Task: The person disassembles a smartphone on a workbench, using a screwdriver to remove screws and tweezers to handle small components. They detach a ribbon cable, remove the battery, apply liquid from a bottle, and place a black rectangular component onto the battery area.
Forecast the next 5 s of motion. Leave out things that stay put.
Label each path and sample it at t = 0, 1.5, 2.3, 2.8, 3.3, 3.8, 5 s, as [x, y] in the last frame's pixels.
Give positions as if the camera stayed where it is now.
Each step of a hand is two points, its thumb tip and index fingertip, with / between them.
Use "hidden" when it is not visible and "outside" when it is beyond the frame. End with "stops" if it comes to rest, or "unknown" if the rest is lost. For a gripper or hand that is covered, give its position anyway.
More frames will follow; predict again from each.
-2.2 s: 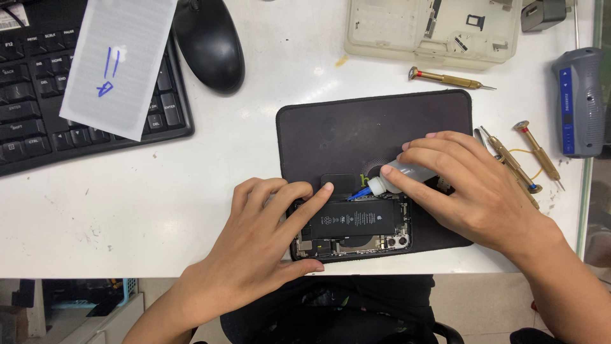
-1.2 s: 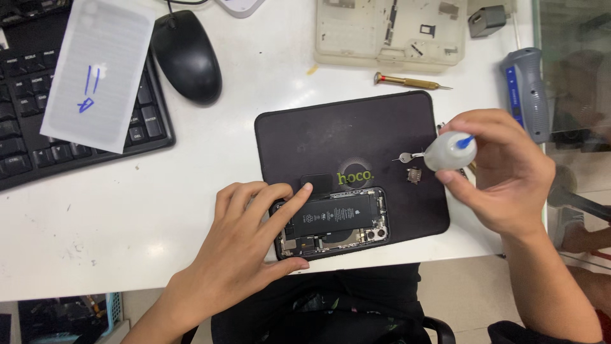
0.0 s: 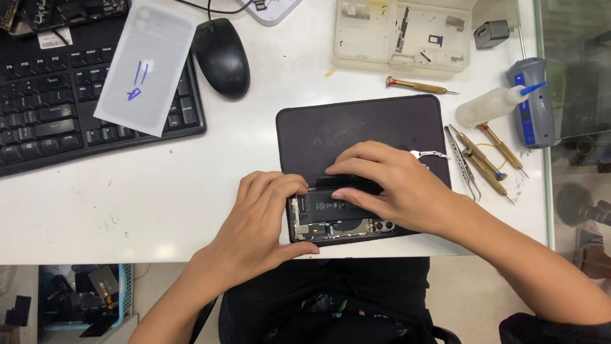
right hand: [342, 196]/[337, 173] [324, 181]/[334, 164] [324, 178]/[337, 164] [325, 179]/[337, 162] [325, 180]/[337, 161] [323, 179]/[335, 162] [332, 184]/[329, 176]

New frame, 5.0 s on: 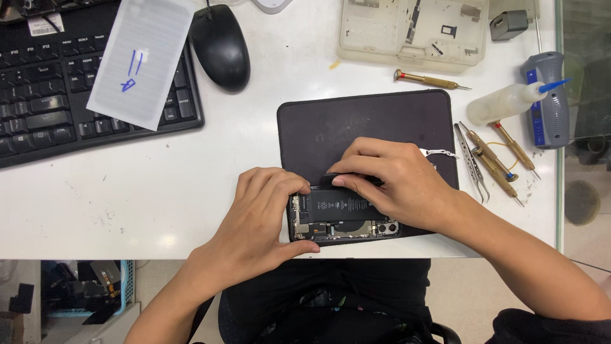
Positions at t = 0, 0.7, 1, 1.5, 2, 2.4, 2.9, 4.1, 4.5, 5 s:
left hand: [320, 257]/[306, 193] [321, 259]/[308, 193] [320, 259]/[307, 194] [318, 251]/[304, 191] stops
right hand: [337, 184]/[334, 174] [340, 189]/[333, 179] [344, 185]/[337, 173] [341, 189]/[333, 175] [343, 186]/[335, 170] [347, 181]/[339, 164] [346, 184]/[339, 166] [348, 187]/[338, 166] stops

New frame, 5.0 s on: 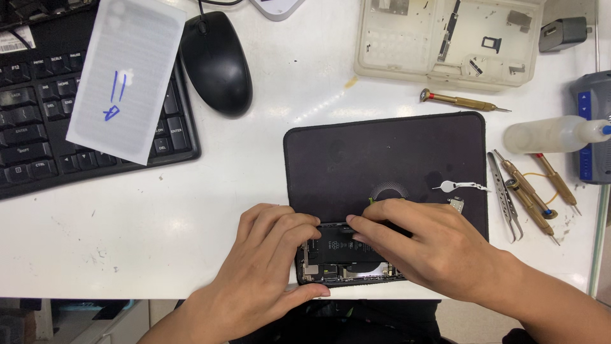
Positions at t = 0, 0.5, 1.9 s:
thin black pry card: [347, 230] [340, 231] [346, 214]
right hand: [367, 243]/[352, 217] [359, 244]/[347, 221] [345, 218]/[353, 197]

